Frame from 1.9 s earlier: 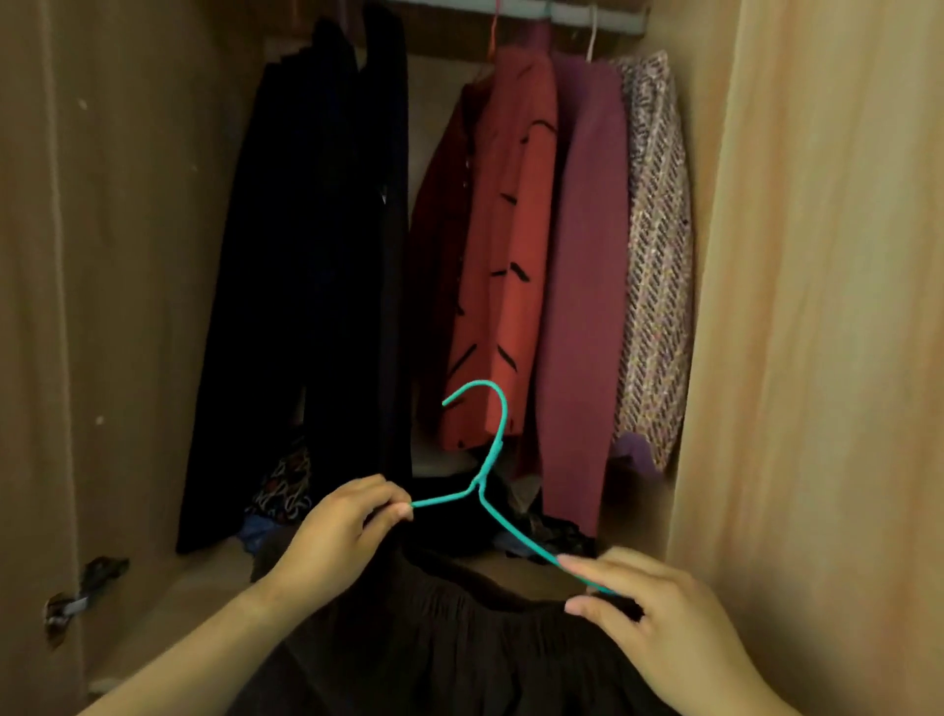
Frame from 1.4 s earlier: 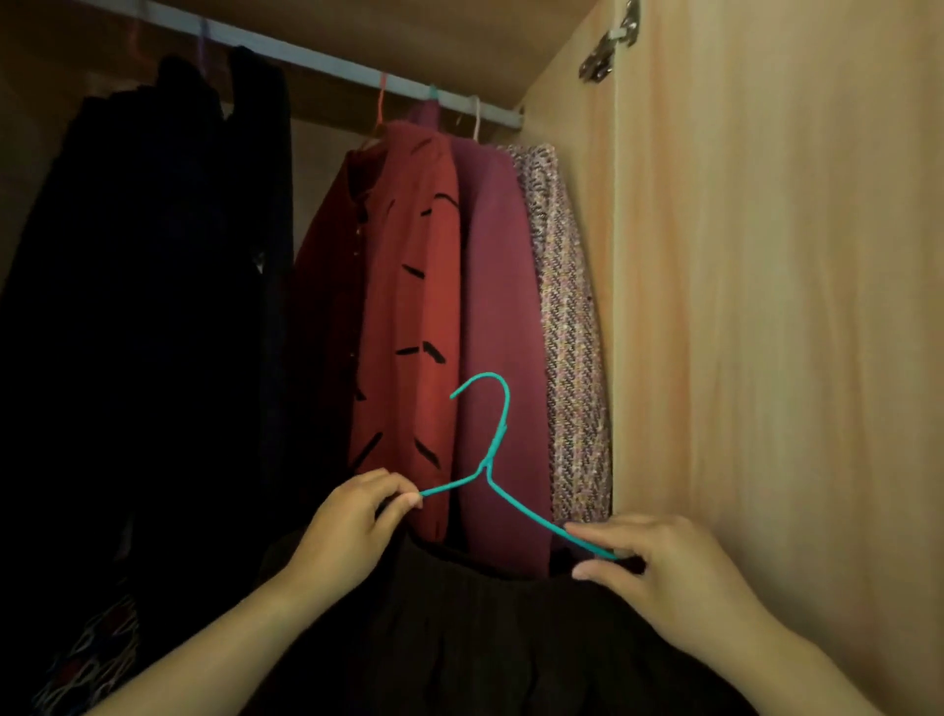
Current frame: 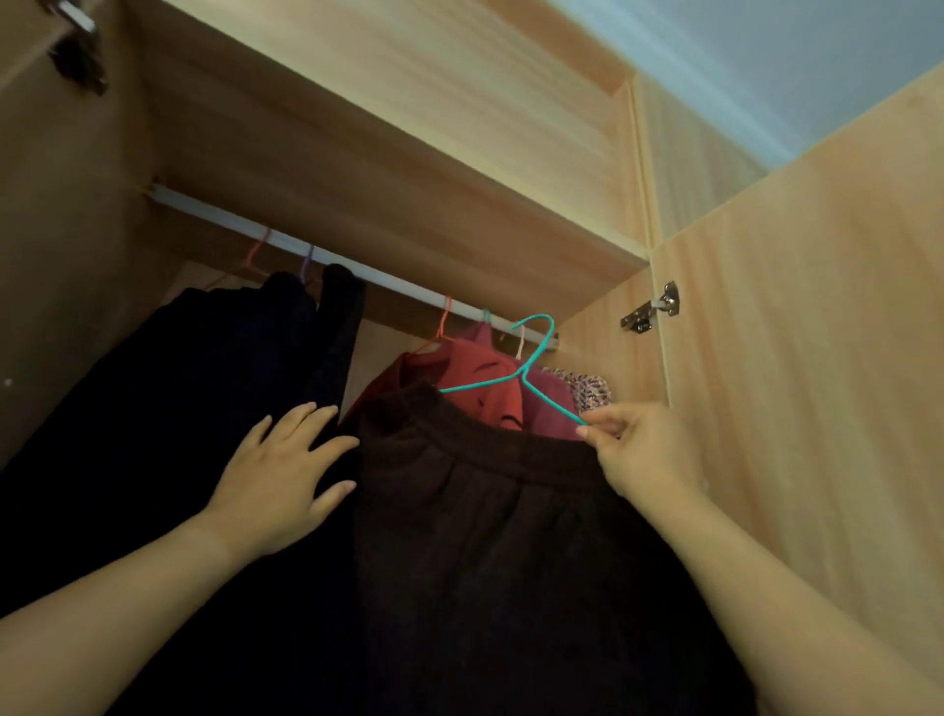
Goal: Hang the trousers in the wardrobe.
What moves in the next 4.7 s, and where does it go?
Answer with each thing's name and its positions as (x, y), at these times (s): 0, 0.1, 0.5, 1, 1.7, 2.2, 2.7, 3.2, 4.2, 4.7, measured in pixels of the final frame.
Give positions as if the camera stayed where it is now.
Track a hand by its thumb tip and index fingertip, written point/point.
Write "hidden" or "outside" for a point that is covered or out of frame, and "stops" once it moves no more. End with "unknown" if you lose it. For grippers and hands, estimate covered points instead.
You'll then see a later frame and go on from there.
dark brown trousers on teal hanger: (524, 576) (512, 553) (472, 469) (447, 434) (402, 415) (396, 439) (409, 465) outside stops
left hand: (352, 485)/(343, 453) (362, 455)/(360, 415) (387, 342)/(388, 299) (392, 322)/(387, 324) (348, 329)/(360, 328) (344, 334)/(357, 333) (360, 375)/(363, 326) (309, 459)/(307, 398) outside unknown
right hand: (574, 427)/(575, 422) (556, 419)/(558, 419) (513, 356)/(517, 355) (474, 331)/(475, 328) (438, 325)/(440, 322) (423, 343)/(426, 340) (444, 356)/(470, 338) (394, 475)/(449, 440) outside unknown

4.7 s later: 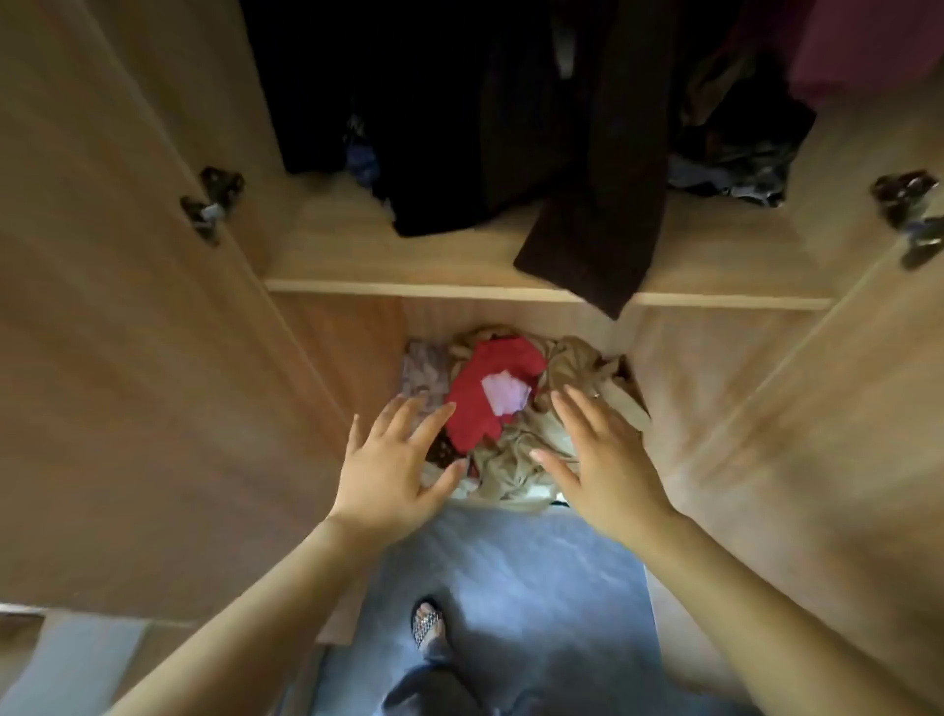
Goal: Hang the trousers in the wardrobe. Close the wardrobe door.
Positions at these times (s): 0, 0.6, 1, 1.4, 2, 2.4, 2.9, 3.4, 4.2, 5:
wooden wardrobe door: (125, 369) (125, 369) (125, 369) (85, 311) (192, 267) (343, 190) (368, 126) (375, 107) (383, 132) (369, 121)
wooden wardrobe door: (833, 487) (833, 487) (833, 487) (833, 487) (833, 487) (833, 487) (833, 487) (833, 487) (833, 487) outside
left hand: (461, 460)/(450, 402) outside/(15, 675) outside outside (30, 508)/(57, 416) (325, 385)/(341, 316) (427, 306)/(429, 250) (442, 253)/(445, 208) (474, 298)/(500, 247) outside
right hand: (530, 444)/(555, 404) (113, 680)/(176, 563) outside outside (166, 562)/(106, 539) (409, 436)/(419, 380) (497, 311)/(529, 271) (531, 251)/(555, 214) (565, 326)/(602, 302) outside

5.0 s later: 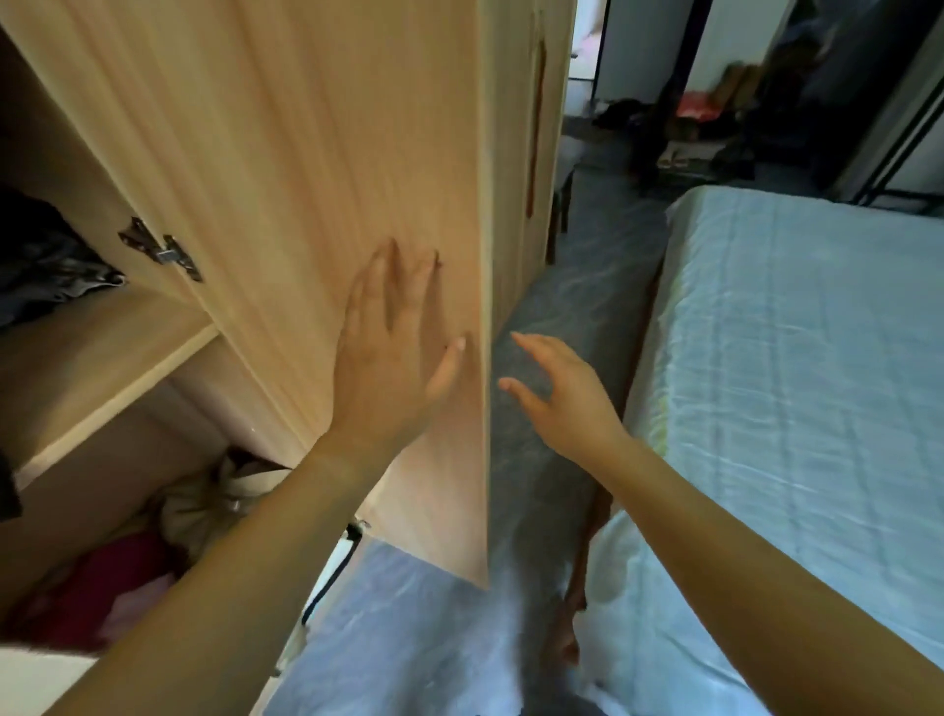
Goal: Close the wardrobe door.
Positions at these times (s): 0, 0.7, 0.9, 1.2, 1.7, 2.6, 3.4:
wooden wardrobe door: (339, 221) (352, 222) (273, 274) (33, 389) outside outside outside
left hand: (457, 330)/(418, 249) (470, 322)/(378, 236) (410, 391)/(307, 299) (201, 532)/(46, 435) outside outside outside
right hand: (501, 382)/(516, 335) (474, 399)/(455, 374) (427, 460)/(403, 435) (284, 583)/(245, 548) outside outside outside

